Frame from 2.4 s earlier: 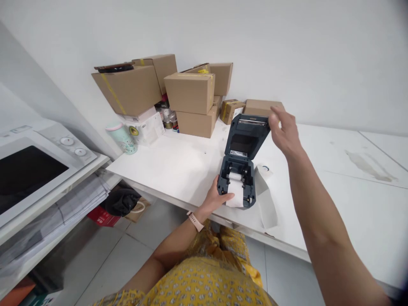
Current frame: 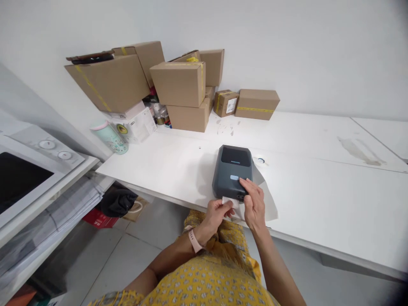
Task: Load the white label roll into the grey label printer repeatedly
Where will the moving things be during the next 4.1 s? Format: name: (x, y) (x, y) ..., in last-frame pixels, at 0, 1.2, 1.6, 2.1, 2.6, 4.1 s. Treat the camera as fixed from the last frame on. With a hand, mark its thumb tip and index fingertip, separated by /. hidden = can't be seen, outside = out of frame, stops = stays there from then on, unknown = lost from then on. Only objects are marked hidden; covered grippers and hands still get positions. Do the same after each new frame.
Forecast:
grey label printer: (233, 173) (236, 173) (235, 167) stops
white label roll: (230, 174) (230, 174) (230, 174) (230, 173) (231, 168) (259, 162)
left hand: (235, 200)/(233, 211) (217, 174)/(215, 166) (224, 169)/(218, 157) (221, 169)/(214, 155) (218, 169)/(214, 155) (218, 168)/(217, 155)
right hand: (246, 195)/(239, 182) (259, 180)/(267, 162) (251, 144)/(259, 129) (237, 161)/(231, 155) (232, 173)/(229, 167) (255, 166)/(261, 155)

